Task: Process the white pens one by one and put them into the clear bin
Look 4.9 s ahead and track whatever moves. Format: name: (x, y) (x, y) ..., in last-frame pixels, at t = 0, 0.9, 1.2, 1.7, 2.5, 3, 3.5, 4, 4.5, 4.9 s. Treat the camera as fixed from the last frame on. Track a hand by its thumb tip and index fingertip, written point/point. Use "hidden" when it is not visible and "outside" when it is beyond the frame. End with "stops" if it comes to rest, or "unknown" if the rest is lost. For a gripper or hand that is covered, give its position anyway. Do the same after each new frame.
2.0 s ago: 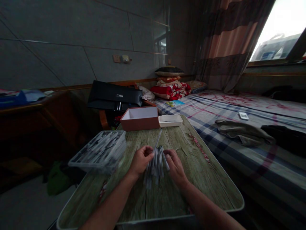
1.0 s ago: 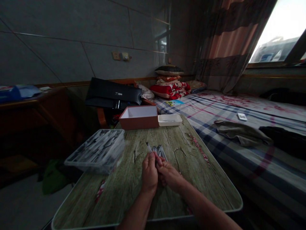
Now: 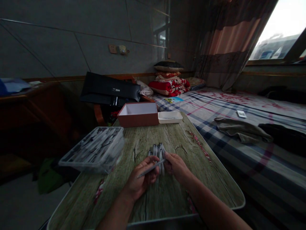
white pen: (151, 169) (148, 158) (148, 157) (147, 159) (148, 158) (148, 158) (146, 156) (139, 159) (144, 159) (145, 164)
left hand: (155, 164)/(157, 160) (149, 157)/(149, 156) (149, 157)/(149, 156) (150, 157)/(149, 157) (149, 157)/(149, 157) (149, 157)/(149, 157) (144, 156)/(145, 156) (137, 154)/(139, 154) (147, 159)/(147, 154) (147, 160)/(146, 156)
right hand: (165, 152)/(168, 163) (162, 157)/(163, 163) (165, 153)/(163, 162) (163, 154)/(163, 166) (163, 154)/(163, 165) (161, 157)/(164, 161) (162, 159)/(165, 159) (157, 175)/(160, 177) (156, 173)/(158, 176) (163, 160)/(162, 160)

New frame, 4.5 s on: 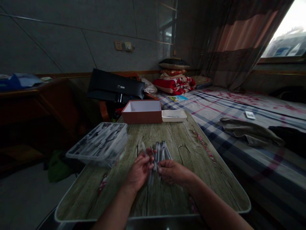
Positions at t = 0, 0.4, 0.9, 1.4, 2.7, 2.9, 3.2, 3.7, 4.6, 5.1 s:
white pen: (146, 156) (147, 161) (156, 167) (153, 171) hidden hidden hidden hidden hidden hidden
left hand: (149, 156)/(150, 151) (149, 156)/(149, 153) (155, 158)/(158, 156) (154, 162)/(157, 161) (90, 130)/(93, 131) (90, 129)/(94, 128) (130, 149)/(133, 148) (146, 166)/(150, 159) (159, 155)/(162, 154) (160, 151)/(162, 154)
right hand: (159, 170)/(160, 173) (165, 158)/(165, 158) (160, 163)/(152, 157) (167, 156)/(162, 152) (168, 159)/(163, 157) (169, 158)/(165, 154) (172, 155)/(169, 150) (172, 156)/(168, 151) (163, 158)/(161, 157) (162, 159)/(164, 166)

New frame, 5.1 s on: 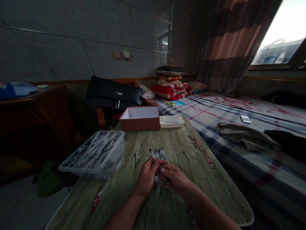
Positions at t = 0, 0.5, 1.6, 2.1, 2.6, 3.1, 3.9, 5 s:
left hand: (159, 161)/(161, 163) (158, 161)/(160, 164) (155, 160)/(158, 168) (156, 162)/(158, 166) (157, 165)/(157, 167) (157, 165)/(157, 165) (154, 164)/(157, 167) (155, 167)/(157, 161)
right hand: (161, 169)/(163, 176) (159, 168)/(156, 169) (156, 174)/(163, 178) (158, 172)/(152, 169) (158, 172)/(153, 173) (157, 172)/(150, 169) (159, 171)/(154, 176) (167, 157)/(170, 166)

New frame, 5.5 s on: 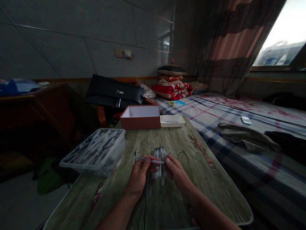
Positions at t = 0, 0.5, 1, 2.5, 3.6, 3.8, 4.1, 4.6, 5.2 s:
white pen: (150, 161) (149, 160) (149, 161) (138, 159) (146, 174) (154, 182) (154, 185) (159, 193) (147, 178)
left hand: (150, 158)/(153, 160) (150, 158)/(153, 160) (149, 158)/(153, 160) (138, 154)/(141, 156) (154, 165)/(154, 166) (164, 177)/(165, 176) (164, 178)/(165, 179) (159, 174)/(162, 173) (151, 165)/(153, 165)
right hand: (165, 159)/(164, 165) (164, 159)/(166, 171) (162, 164)/(164, 165) (161, 176)/(164, 178) (164, 161)/(163, 165) (161, 171)/(158, 172) (157, 176)/(154, 177) (175, 156)/(172, 156) (165, 169)/(165, 167)

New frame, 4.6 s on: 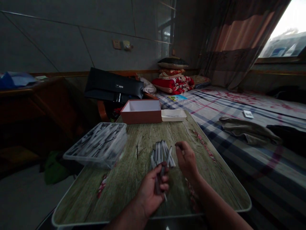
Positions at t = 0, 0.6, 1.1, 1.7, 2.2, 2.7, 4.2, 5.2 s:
white pen: (161, 184) (150, 170) (101, 123) (95, 131) hidden hidden hidden hidden
white pen: hidden hidden hidden hidden hidden hidden (166, 149) (158, 155)
left hand: (161, 166)/(164, 165) (153, 158)/(155, 158) (106, 127)/(108, 125) (94, 130)/(97, 127) (100, 133)/(97, 127) (102, 134)/(94, 126) (127, 130)/(122, 126) (160, 154)/(163, 156)
right hand: (177, 149)/(174, 149) (167, 162)/(166, 160) (167, 164)/(167, 162) (169, 165)/(166, 161) (169, 165)/(165, 161) (169, 166)/(165, 161) (171, 154)/(168, 152) (162, 162)/(161, 167)

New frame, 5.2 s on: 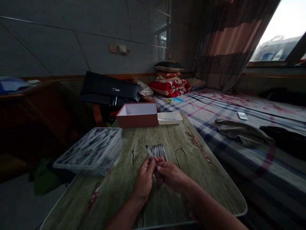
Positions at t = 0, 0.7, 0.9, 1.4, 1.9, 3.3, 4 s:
white pen: (154, 160) (150, 172) (149, 186) (151, 162) (147, 162) (145, 161) (144, 163)
left hand: (155, 159)/(159, 160) (153, 164)/(154, 161) (158, 173)/(158, 165) (156, 170)/(157, 160) (151, 160)/(153, 160) stops
right hand: (158, 167)/(157, 172) (165, 155)/(163, 162) (165, 154)/(166, 165) (163, 156)/(167, 166) (163, 158)/(162, 162) (160, 160)/(161, 165) (161, 157)/(161, 168)

